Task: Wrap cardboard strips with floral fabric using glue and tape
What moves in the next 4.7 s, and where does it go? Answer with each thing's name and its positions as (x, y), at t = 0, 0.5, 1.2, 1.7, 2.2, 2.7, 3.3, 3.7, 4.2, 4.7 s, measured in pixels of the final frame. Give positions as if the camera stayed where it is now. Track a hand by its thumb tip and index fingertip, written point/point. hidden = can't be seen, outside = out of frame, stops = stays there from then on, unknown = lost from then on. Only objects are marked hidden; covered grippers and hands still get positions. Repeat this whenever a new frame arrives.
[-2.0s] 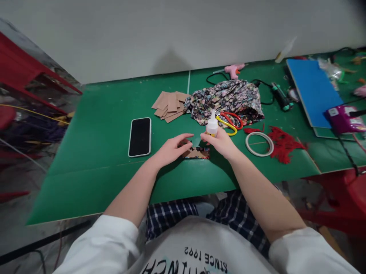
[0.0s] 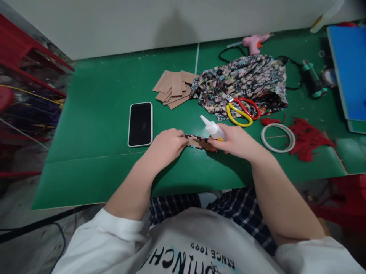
white glue bottle with yellow label: (214, 129) (222, 126) (220, 134) (220, 133) (224, 129) (223, 131) (214, 143) stops
right hand: (210, 141)/(214, 138) (217, 139)/(219, 134) (216, 146)/(218, 142) (217, 146)/(218, 142) (219, 142)/(219, 136) (219, 140)/(221, 134) (214, 150)/(216, 143) (216, 149)/(216, 142) stops

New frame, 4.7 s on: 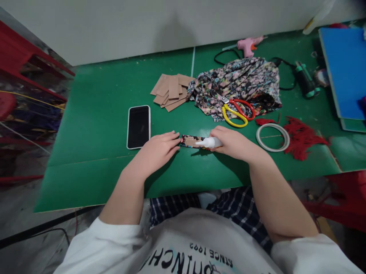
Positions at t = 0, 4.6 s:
white glue bottle with yellow label: (211, 142) (231, 122)
left hand: (180, 147)/(184, 140) outside
right hand: (213, 149)/(213, 143) (217, 130)/(221, 122)

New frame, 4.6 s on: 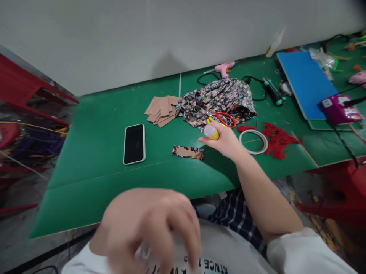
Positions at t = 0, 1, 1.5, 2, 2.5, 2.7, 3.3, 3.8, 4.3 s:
white glue bottle with yellow label: (211, 132) (211, 134) (215, 134) (212, 134) (213, 135) (213, 135) (219, 133) (218, 133) (218, 130)
left hand: outside/(160, 273) (185, 158)/(187, 145) stops
right hand: (200, 140)/(203, 133) (209, 125)/(210, 138) (215, 118)/(209, 128) (214, 119)/(206, 124) (212, 122)/(206, 125) (212, 121)/(207, 130) (226, 113)/(211, 125) (223, 114)/(212, 123) (206, 127)/(213, 129)

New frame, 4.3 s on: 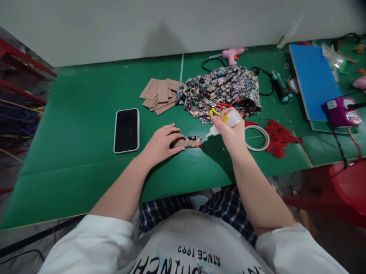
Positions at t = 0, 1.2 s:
white glue bottle with yellow label: (224, 123) (212, 127)
right hand: (212, 117)/(219, 121) (204, 127)/(204, 116)

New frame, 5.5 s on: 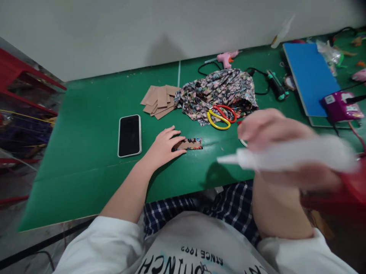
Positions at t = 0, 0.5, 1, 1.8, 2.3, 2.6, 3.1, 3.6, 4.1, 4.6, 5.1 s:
white glue bottle with yellow label: (292, 156) (210, 130) (209, 130) (208, 131) (213, 128) (210, 127) (211, 127) (208, 127) stops
right hand: (252, 143)/(235, 140) (202, 125)/(207, 132) (202, 124)/(205, 132) (200, 125)/(206, 133) (205, 122)/(206, 125) (210, 119)/(203, 116) (205, 123)/(206, 121) (201, 125)/(201, 125) (194, 133)/(202, 129) (196, 129)/(201, 129) (195, 130)/(201, 130)

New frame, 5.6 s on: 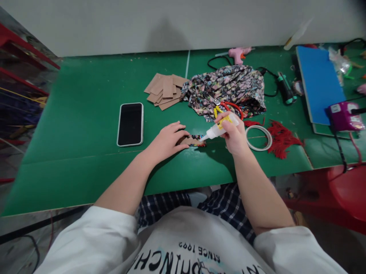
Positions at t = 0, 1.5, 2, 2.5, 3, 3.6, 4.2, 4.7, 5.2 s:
white glue bottle with yellow label: (221, 126) (212, 134) (211, 137) (213, 135) (212, 134) (213, 133) (211, 133) (211, 132) (213, 130)
right hand: (222, 121)/(217, 123) (201, 136)/(206, 135) (201, 140)/(205, 138) (202, 138)/(206, 137) (202, 137)/(207, 138) (203, 135)/(207, 136) (200, 135)/(204, 135) (200, 134)/(205, 133) (202, 132)/(207, 132)

